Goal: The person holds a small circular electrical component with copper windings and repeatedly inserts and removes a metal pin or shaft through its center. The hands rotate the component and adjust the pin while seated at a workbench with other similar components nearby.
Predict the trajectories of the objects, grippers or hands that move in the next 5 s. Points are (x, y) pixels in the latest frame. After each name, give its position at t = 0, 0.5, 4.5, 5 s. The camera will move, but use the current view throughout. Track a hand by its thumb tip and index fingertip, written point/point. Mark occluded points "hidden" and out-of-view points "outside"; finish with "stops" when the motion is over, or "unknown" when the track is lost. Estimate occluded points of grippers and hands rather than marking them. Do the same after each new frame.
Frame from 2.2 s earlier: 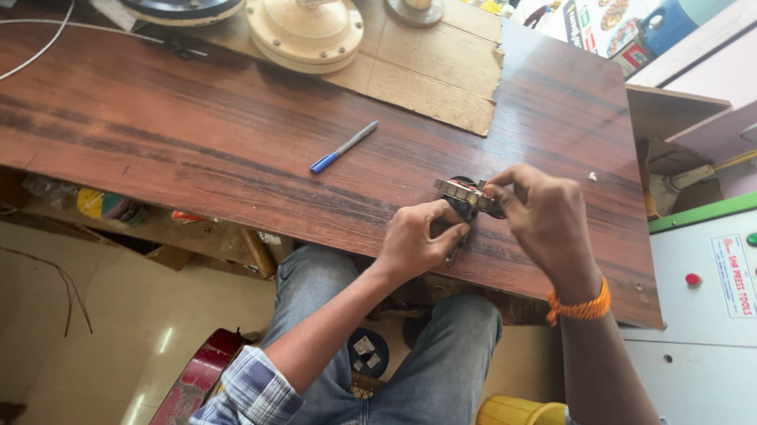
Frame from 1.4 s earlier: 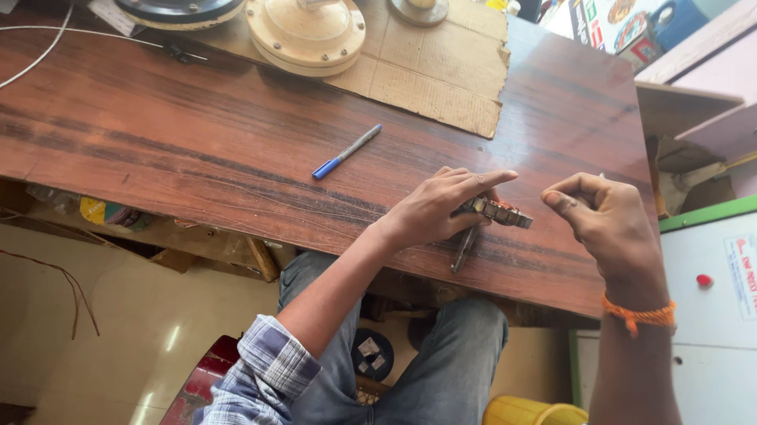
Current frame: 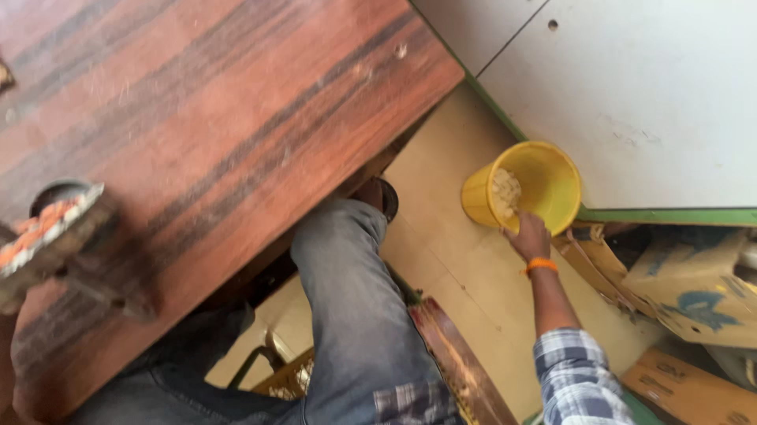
circular stator with copper windings and shaft: (45, 256) (21, 290) (135, 170) (107, 191)
yellow plastic bucket: (523, 189) (512, 202) hidden hidden
right hand: (492, 223)/(510, 200) (477, 226)/(476, 205) unknown

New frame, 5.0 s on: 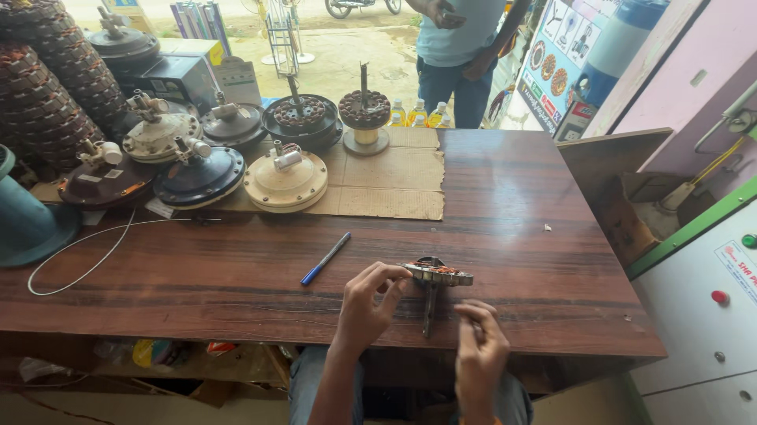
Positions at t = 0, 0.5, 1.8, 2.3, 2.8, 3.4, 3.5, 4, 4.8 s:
circular stator with copper windings and shaft: (436, 274) (441, 277) (456, 274) (456, 276) (465, 274) (461, 277) (465, 277) stops
left hand: (404, 280)/(407, 272) (390, 287)/(396, 281) (451, 314)/(454, 309) (448, 307)/(450, 295) (444, 296)/(445, 287) (446, 290)/(441, 257) (451, 291)/(452, 259) (456, 295)/(461, 269) (451, 293)/(459, 270)
right hand: (460, 317)/(454, 306) (440, 303)/(440, 303) (482, 351)/(479, 342) (473, 296)/(472, 290) (466, 251)/(469, 254) (498, 251)/(501, 252) (501, 249)/(505, 251) (527, 259)/(524, 260) (476, 350)/(469, 343)

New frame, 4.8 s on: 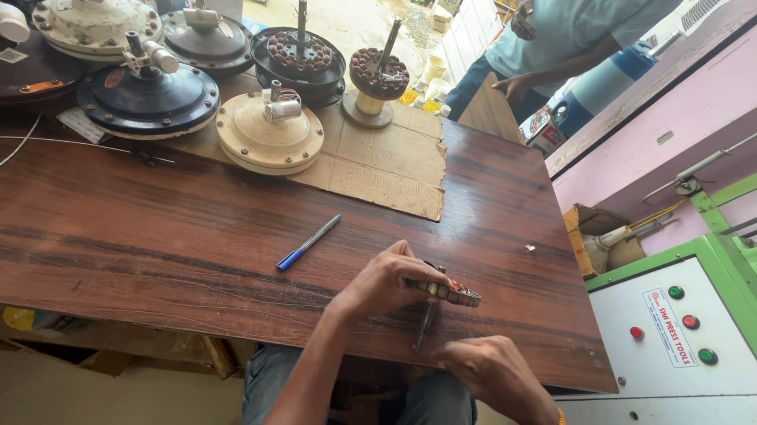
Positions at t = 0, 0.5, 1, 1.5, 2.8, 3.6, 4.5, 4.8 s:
circular stator with copper windings and shaft: (444, 290) (444, 288) (434, 288) (431, 288) (422, 277) (413, 264) (396, 267) (408, 268)
left hand: (435, 302)/(448, 279) (432, 301)/(445, 278) (419, 299)/(437, 279) (420, 299)/(433, 276) (410, 289)/(422, 265) (376, 300)/(406, 271) (334, 289)/(382, 281) (351, 293)/(397, 283)
right hand: (447, 364)/(441, 355) (483, 319)/(476, 307) (441, 323)/(438, 319) (430, 312)/(440, 302) (420, 317)/(420, 291) (404, 301)/(404, 280) (397, 320)/(396, 301) (403, 317)/(401, 300)

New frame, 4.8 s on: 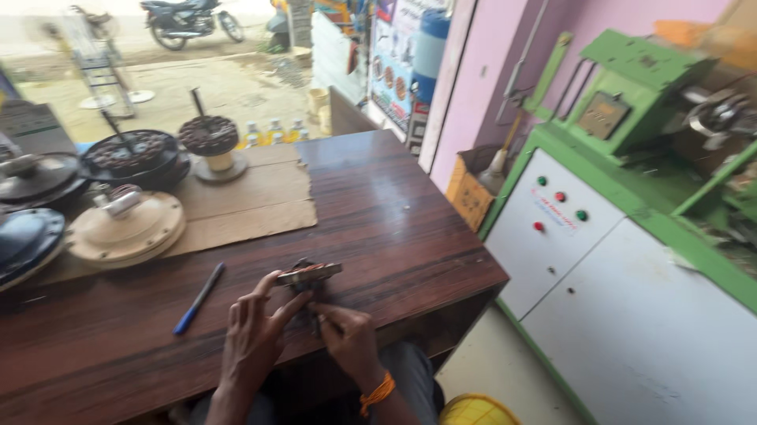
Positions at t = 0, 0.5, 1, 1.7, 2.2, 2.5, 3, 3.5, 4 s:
circular stator with copper windings and shaft: (309, 275) (315, 277) (325, 275) (327, 273) (318, 272) (321, 271) (327, 270) stops
left hand: (275, 323)/(305, 292) (297, 320)/(318, 295) (322, 319)/(325, 310) (330, 322)/(330, 313) (333, 296)/(335, 297) (330, 287)/(331, 289) (326, 281)/(321, 282) (331, 286)/(333, 251) (334, 285)/(340, 257)
right hand: (323, 316)/(314, 304) (339, 324)/(327, 313) (357, 320)/(348, 312) (370, 323)/(368, 315) (329, 266)/(328, 263) (324, 249)/(325, 246) (345, 233)/(349, 228) (367, 239)/(368, 237) (351, 289)/(351, 288)

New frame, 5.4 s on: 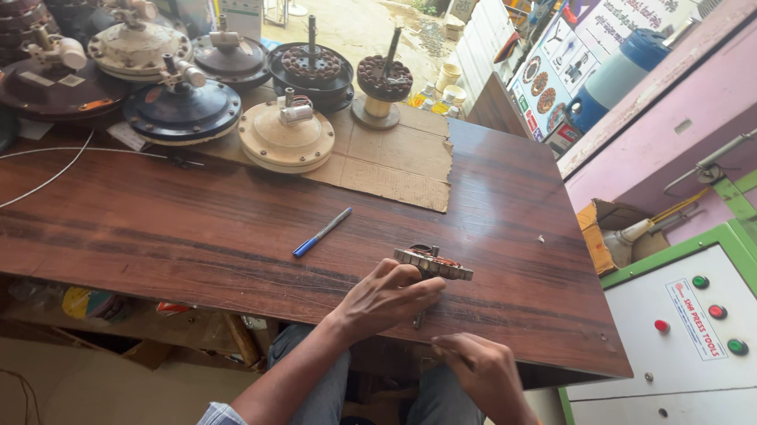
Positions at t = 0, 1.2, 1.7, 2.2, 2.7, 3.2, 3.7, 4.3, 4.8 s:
left hand: (417, 306)/(433, 295) (440, 280)/(443, 254) (439, 284)/(460, 259) (433, 287)/(464, 256) (426, 304)/(426, 300) (429, 281)/(427, 280) (442, 284)/(449, 253) (434, 284)/(457, 261) (426, 287)/(455, 256)
right hand: (442, 347)/(440, 338) (485, 240)/(487, 241) (474, 293)/(470, 292) (438, 317)/(438, 312) (456, 331)/(457, 320) (444, 243)/(445, 241) (473, 243)/(477, 243) (454, 297)/(453, 293) (440, 324)/(440, 317)

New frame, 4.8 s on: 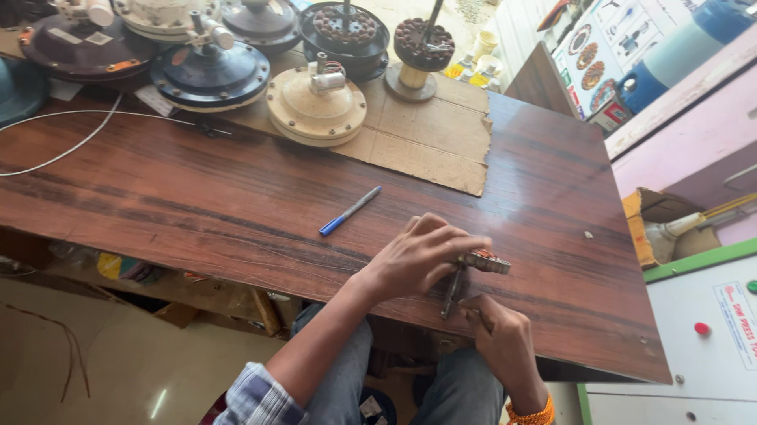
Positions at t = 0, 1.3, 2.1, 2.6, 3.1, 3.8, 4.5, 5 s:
left hand: (454, 273)/(489, 244) (458, 265)/(456, 265) (462, 270)/(482, 248) (450, 283)/(483, 272) (453, 295)/(450, 289) (462, 267)/(456, 267) (467, 275)/(489, 245) (464, 270)/(489, 253)
right hand: (465, 311)/(466, 304) (496, 229)/(502, 226) (483, 289)/(481, 283) (470, 311)/(468, 302) (489, 320)/(492, 316) (484, 227)/(489, 225) (512, 278)/(509, 272) (466, 303)/(467, 297)

